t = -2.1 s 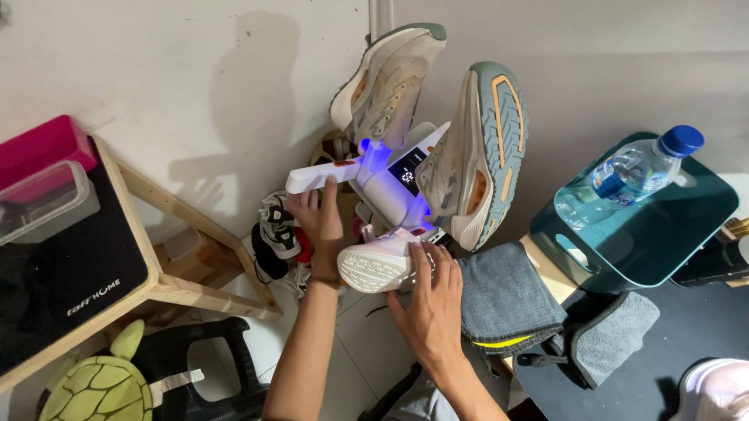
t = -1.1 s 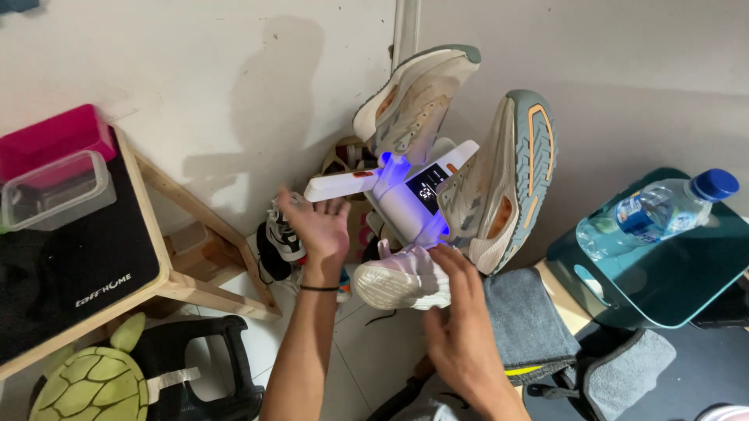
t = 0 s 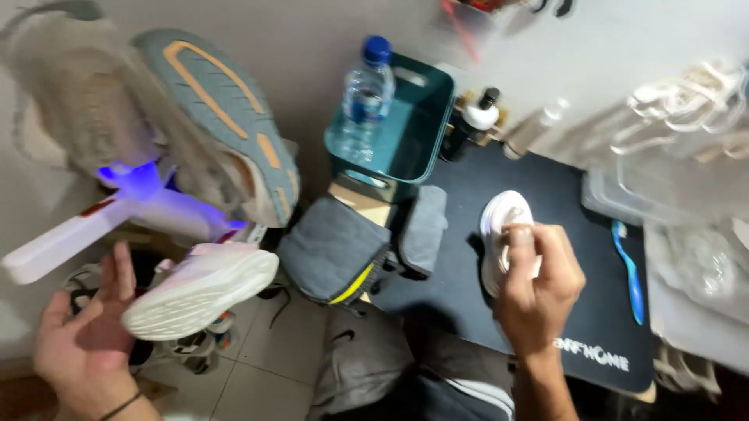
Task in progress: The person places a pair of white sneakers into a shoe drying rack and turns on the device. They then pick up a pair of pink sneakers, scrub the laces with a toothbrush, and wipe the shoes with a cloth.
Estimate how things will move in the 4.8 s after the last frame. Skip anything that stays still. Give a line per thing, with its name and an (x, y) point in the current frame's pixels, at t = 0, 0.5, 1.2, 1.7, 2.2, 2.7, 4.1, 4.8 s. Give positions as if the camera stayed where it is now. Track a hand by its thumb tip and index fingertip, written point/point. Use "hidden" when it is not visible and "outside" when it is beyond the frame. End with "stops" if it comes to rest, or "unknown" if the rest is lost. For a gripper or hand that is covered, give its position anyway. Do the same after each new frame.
small pink sneaker: (506, 240) (522, 254) (76, 246) outside outside outside outside outside
left hand: (68, 294)/(107, 262) (132, 374)/(157, 349) (62, 285)/(24, 256) outside outside outside outside outside
right hand: (517, 235)/(501, 235) (551, 262)/(547, 265) (162, 258)/(118, 250) outside (50, 275)/(18, 261) (53, 274)/(35, 264) (66, 260)/(56, 232) (42, 210)/(31, 199)

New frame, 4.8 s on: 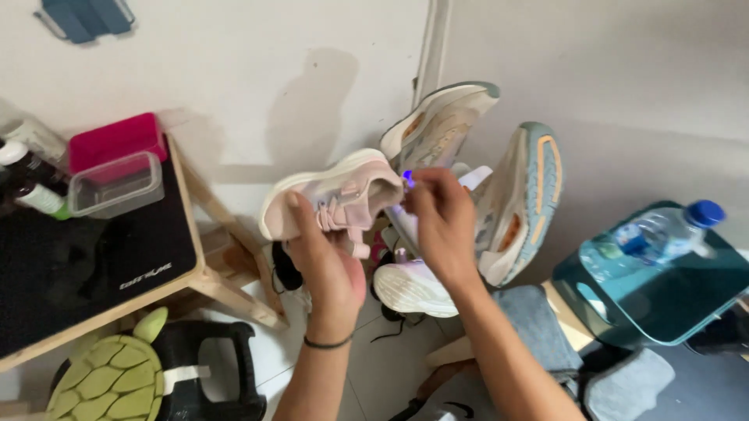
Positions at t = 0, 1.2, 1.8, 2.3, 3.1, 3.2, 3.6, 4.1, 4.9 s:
small pink sneaker: (332, 199) outside outside outside outside outside outside outside outside
left hand: (283, 179)/(306, 184) outside outside outside outside outside outside outside outside
right hand: (419, 186)/(413, 176) outside outside outside outside outside outside outside outside

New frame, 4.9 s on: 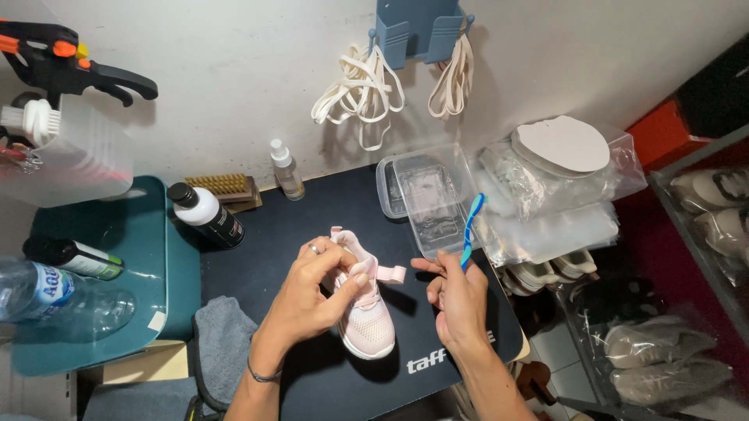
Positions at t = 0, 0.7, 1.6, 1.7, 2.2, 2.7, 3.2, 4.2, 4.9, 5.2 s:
small pink sneaker: (365, 302) (362, 302) (355, 303) (354, 304) (342, 305) (362, 304) (362, 305) (366, 303) (371, 312) (373, 311)
blue toothbrush: (470, 232) (472, 227) (467, 245) (468, 247) (491, 253) (480, 258) (487, 258) (447, 263) (412, 266) (419, 245)
left hand: (364, 278)/(354, 281) (361, 276)/(349, 277) (358, 279)/(345, 283) (357, 281)/(346, 283) (353, 274)/(345, 282) (367, 278)/(362, 278) (374, 283)/(357, 282) (379, 278)/(374, 281) (382, 286)/(390, 287) (384, 287)/(383, 292)
right hand: (442, 252)/(440, 265) (444, 252)/(439, 259) (442, 263)/(438, 274) (443, 264)/(440, 278) (498, 268)/(496, 263) (496, 268)/(490, 262) (513, 271)/(508, 254) (466, 268)/(470, 262) (431, 247)/(432, 242) (435, 242)/(440, 239)

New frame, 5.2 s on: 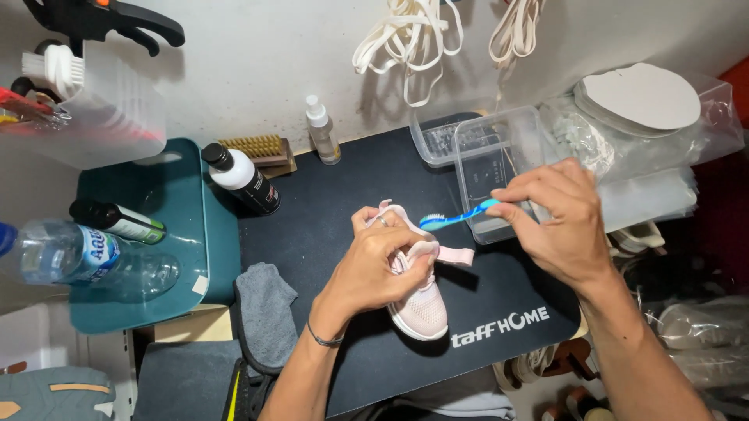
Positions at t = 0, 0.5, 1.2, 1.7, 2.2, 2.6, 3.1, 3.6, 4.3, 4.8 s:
small pink sneaker: (417, 284) (420, 284) (419, 284) (374, 344) (384, 335) (395, 324) (401, 324) (405, 328) (404, 328) (412, 326)
blue toothbrush: (470, 214) (478, 218) (487, 221) (457, 272) (436, 267) (463, 240) (458, 250) (447, 272) (455, 257) (465, 258)
left hand: (430, 258)/(428, 264) (432, 264)/(425, 256) (428, 265)/(425, 255) (411, 309)/(402, 318) (407, 298)/(409, 298) (409, 285)/(406, 283) (413, 286)/(413, 278) (418, 290)/(418, 279) (417, 293)/(414, 296) (421, 287)/(423, 267)
right hand: (488, 211)/(495, 207) (486, 227)/(493, 221) (494, 235)/(502, 234) (479, 268)/(480, 260) (467, 249)/(471, 248) (475, 247)/(481, 244) (475, 256)/(480, 252) (472, 261)/(477, 260) (476, 253)/(482, 250) (487, 258)/(491, 257)

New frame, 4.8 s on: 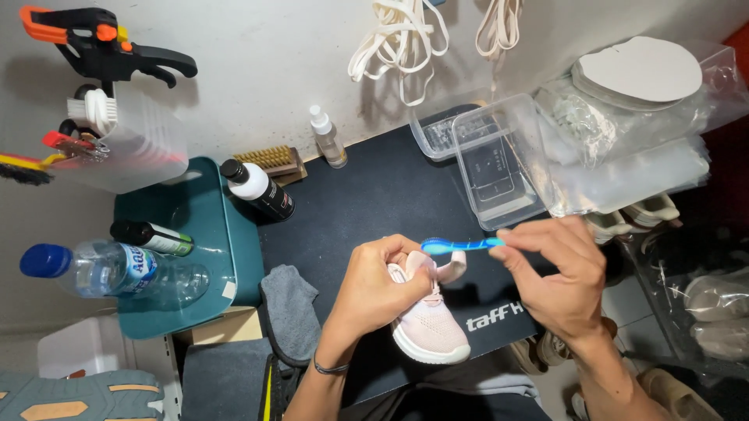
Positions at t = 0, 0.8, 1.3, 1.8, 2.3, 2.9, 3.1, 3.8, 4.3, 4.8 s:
small pink sneaker: (426, 312) (426, 315) (412, 323) (410, 331) (415, 338) (426, 337) (429, 337) (430, 340) (428, 338) (398, 299)
blue toothbrush: (470, 244) (452, 268) (460, 268) (455, 269) (467, 263) (466, 274) (469, 275) (464, 292) (470, 271) (489, 269)
left hand: (431, 275)/(431, 257) (430, 277)/(422, 276) (432, 289)/(427, 274) (438, 299)/(436, 283) (441, 303)/(436, 289) (441, 300)/(433, 300) (442, 303)/(433, 299) (441, 307)/(438, 302) (443, 294)/(432, 301) (405, 279)/(393, 266)
right hand: (491, 243)/(494, 241) (481, 257)/(489, 254) (488, 254)/(491, 252) (479, 246)/(482, 245) (480, 252)/(483, 250) (486, 265)/(489, 264) (488, 268)/(491, 268) (492, 275)/(496, 273) (490, 270)/(493, 269) (507, 280)/(506, 274)

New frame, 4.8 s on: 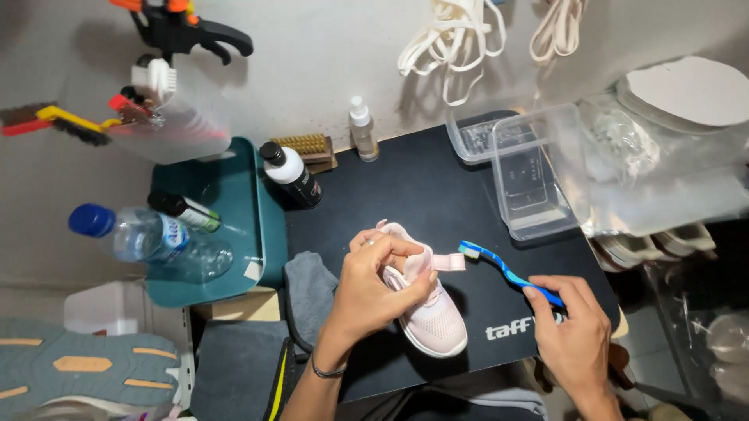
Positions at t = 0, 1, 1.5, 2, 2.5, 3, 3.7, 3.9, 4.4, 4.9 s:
small pink sneaker: (421, 295) (399, 304) (398, 304) (421, 322) (418, 320) (425, 318) (419, 320) (420, 320) (415, 320) (413, 319)
blue toothbrush: (513, 276) (482, 274) (497, 284) stops
small grey cloth: (309, 295) (312, 283) (301, 295) (362, 283) (355, 290) (376, 281) (387, 275) (388, 272) (384, 277) (382, 274)
left hand: (431, 276)/(421, 261) (325, 317)/(313, 316) (272, 325)/(282, 348) (338, 307)/(342, 279) (366, 311)/(357, 294) (401, 304)/(382, 284) (375, 278)/(379, 297) (416, 304)/(384, 292) (378, 276)/(382, 302) (364, 271)/(377, 301)
right hand: (533, 289)/(532, 283) (492, 282)/(492, 280) (407, 296)/(393, 285) (392, 303)/(396, 303) (402, 299)/(367, 302) (404, 293)/(398, 292) (408, 284)/(407, 286) (415, 286)/(410, 289) (407, 287)/(403, 287) (413, 291)/(406, 297)

